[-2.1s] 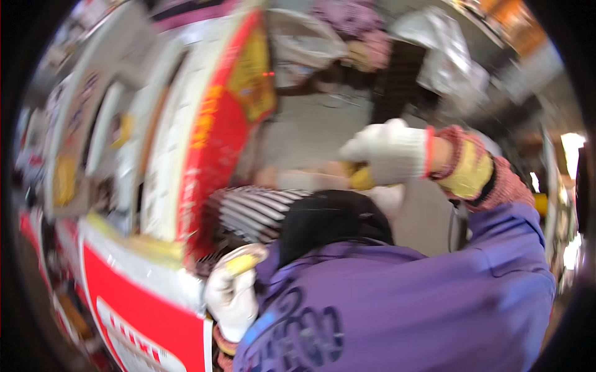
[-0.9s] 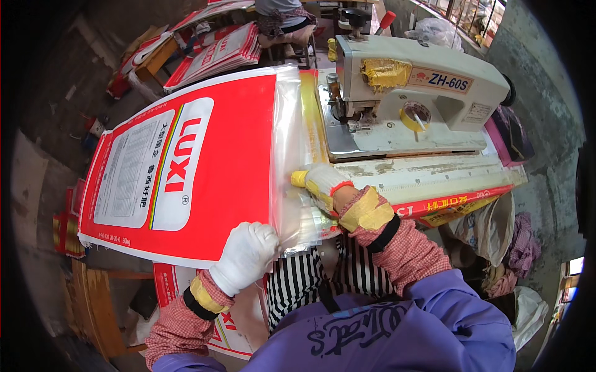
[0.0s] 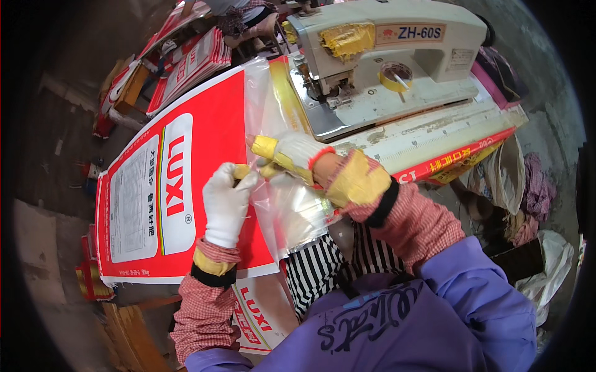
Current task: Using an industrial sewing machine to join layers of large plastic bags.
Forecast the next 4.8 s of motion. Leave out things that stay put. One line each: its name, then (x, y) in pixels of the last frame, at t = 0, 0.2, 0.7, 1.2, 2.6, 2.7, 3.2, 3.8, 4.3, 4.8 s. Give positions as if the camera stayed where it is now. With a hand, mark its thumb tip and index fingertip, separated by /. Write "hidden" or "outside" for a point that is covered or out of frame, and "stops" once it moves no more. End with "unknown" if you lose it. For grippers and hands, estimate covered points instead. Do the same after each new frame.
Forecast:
red and white LUXI plastic bag with clear liner: (186, 186) (190, 175) (197, 160) (208, 189) (259, 178) (261, 182) (209, 202) (347, 173) (343, 170) (287, 167)
left hand: (250, 175)/(246, 177) (238, 167)/(233, 171) (257, 273)/(262, 270) (245, 90)/(246, 66) outside/(191, 2) (200, 0)/(191, 3) outside/(162, 4) (285, 90)/(291, 80) (281, 111)/(284, 110) (255, 44)/(256, 42)
right hand: (250, 155)/(269, 151) (253, 171)/(256, 163) (233, 137)/(233, 136) (208, 147)/(213, 134) (338, 163)/(345, 132) (329, 170)/(332, 134) (267, 201)/(270, 188) (394, 218)/(388, 205) (397, 240)/(393, 233) (321, 149)/(326, 150)

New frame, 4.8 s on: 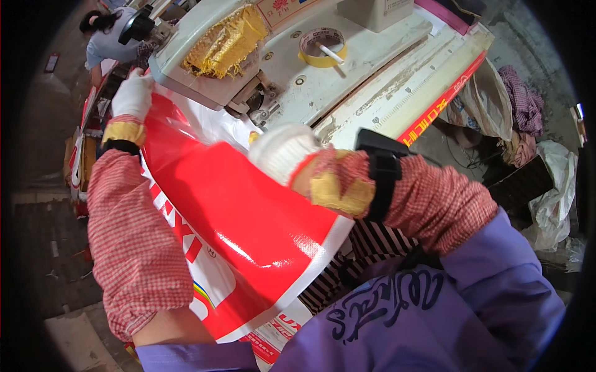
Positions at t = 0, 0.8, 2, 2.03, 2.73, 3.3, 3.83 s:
red and white LUXI plastic bag with clear liner: (233, 219) (236, 199) (217, 229) (227, 220) (170, 193) (166, 160) (174, 167)
left hand: (147, 83)/(149, 78) (313, 332)/(262, 323) (275, 354)/(262, 351) (296, 349)/(285, 346) (323, 274)/(305, 260) (291, 260)/(267, 246) (327, 288)/(306, 282)
right hand: (266, 164)/(273, 161) (273, 170)/(264, 172) (279, 203)/(273, 201) (281, 201)/(275, 199) (255, 163)/(254, 154) (257, 146)/(265, 123) (282, 151)/(294, 144)

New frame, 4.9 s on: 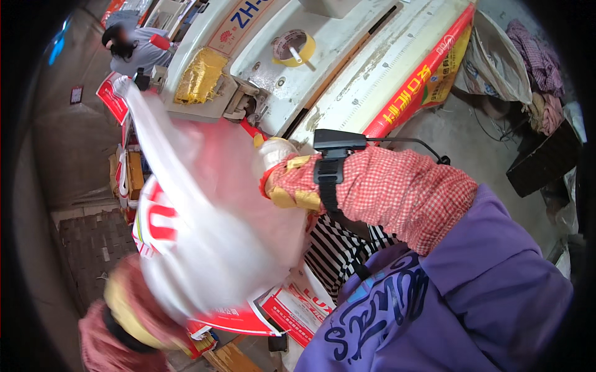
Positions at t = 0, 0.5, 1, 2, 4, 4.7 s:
red and white LUXI plastic bag with clear liner: (205, 191) (163, 185) (119, 226) (166, 320) (263, 345) (319, 316)
left hand: (253, 259)/(254, 252) (264, 163)/(259, 163) (179, 263)/(181, 261) (171, 291)/(170, 287) outside/(318, 371) (389, 325)/(392, 324)
right hand: (280, 148)/(288, 142) (257, 148)/(252, 141) (228, 166)/(222, 156) (164, 196)/(154, 195) (271, 250)/(259, 237) (313, 251)/(316, 246)

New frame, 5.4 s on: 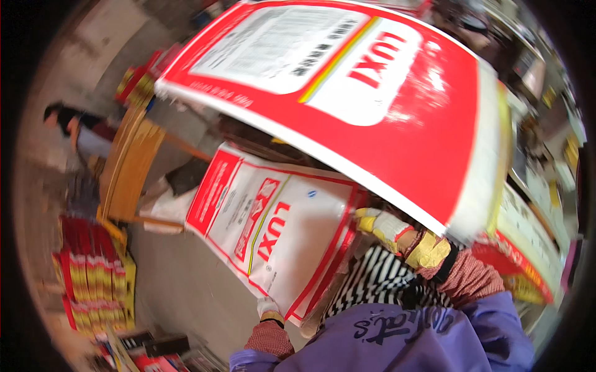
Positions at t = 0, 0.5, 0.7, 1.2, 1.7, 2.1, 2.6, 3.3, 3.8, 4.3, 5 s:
red and white LUXI plastic bag with clear liner: (275, 228) (401, 261) stops
red and white LUXI plastic bag with clear liner: (359, 84) (359, 84) (354, 72) (351, 67) (353, 63) (354, 70) (358, 74) (353, 73) (348, 78) (348, 82) (320, 102)
left hand: (272, 301)/(268, 300) (416, 194)/(426, 178) (452, 181)/(449, 165) (462, 151)/(455, 156) (480, 135)/(464, 146) (483, 149)/(472, 154) (475, 219)/(467, 217) (480, 112)/(472, 117) (457, 70)/(450, 79) (453, 129)/(457, 126) (505, 86)/(512, 84)
right hand: (358, 224)/(353, 222) (479, 204)/(472, 201) (506, 191)/(499, 187) (472, 164)/(468, 158) (471, 170)/(471, 168) (470, 173)/(472, 171) (478, 135)/(474, 157) (471, 138)/(467, 148) (476, 144)/(476, 145) (435, 164)/(431, 157) (450, 81)/(450, 70)

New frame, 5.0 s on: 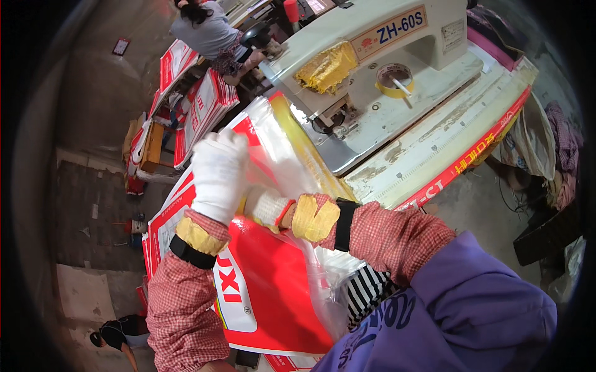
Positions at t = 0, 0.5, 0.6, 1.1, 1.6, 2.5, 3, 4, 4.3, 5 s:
red and white LUXI plastic bag with clear liner: (237, 260) (250, 268) (246, 243) (260, 227) (282, 244) (329, 244) (327, 248) (322, 249) (294, 192) (299, 208)
left hand: (241, 159)/(241, 148) (223, 137)/(219, 135) (212, 111)/(208, 112) (147, 92)/(143, 93) (172, 95)/(166, 96) (298, 124)/(299, 116) (307, 129)/(298, 136) (377, 189)/(372, 174) (362, 313)/(322, 279) (317, 334)/(298, 332)
right hand: (232, 208)/(227, 197) (258, 247)/(251, 237) (271, 282)/(257, 275) (397, 239)/(397, 231) (343, 231)/(332, 198) (425, 246)/(417, 237) (434, 250)/(426, 239) (354, 153)/(349, 147) (331, 168)/(328, 162) (359, 169)/(360, 163)

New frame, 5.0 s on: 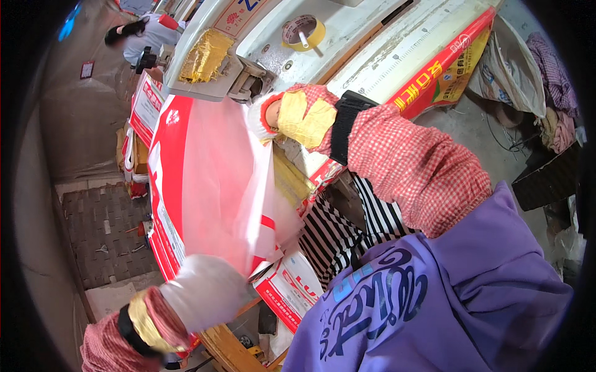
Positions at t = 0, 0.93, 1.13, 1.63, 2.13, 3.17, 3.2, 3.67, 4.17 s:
red and white LUXI plastic bag with clear liner: (214, 186) (212, 180) (217, 190) (214, 182) (174, 229) (198, 167) (202, 166) (176, 145) (161, 182)
left hand: (245, 294)/(230, 292) (253, 295)/(250, 294) (308, 296)/(306, 291) (315, 266)/(309, 259) (311, 257)/(301, 251) (213, 198)/(219, 189) (238, 216)/(240, 210) (254, 134)/(253, 132) (145, 265)/(133, 256)
right hand: (284, 131)/(283, 126) (273, 134)/(275, 123) (296, 185)/(295, 175) (269, 151)/(271, 143) (226, 147)/(232, 141) (245, 136)/(247, 122) (255, 136)/(258, 126) (262, 136)/(258, 131) (220, 181)/(220, 173)

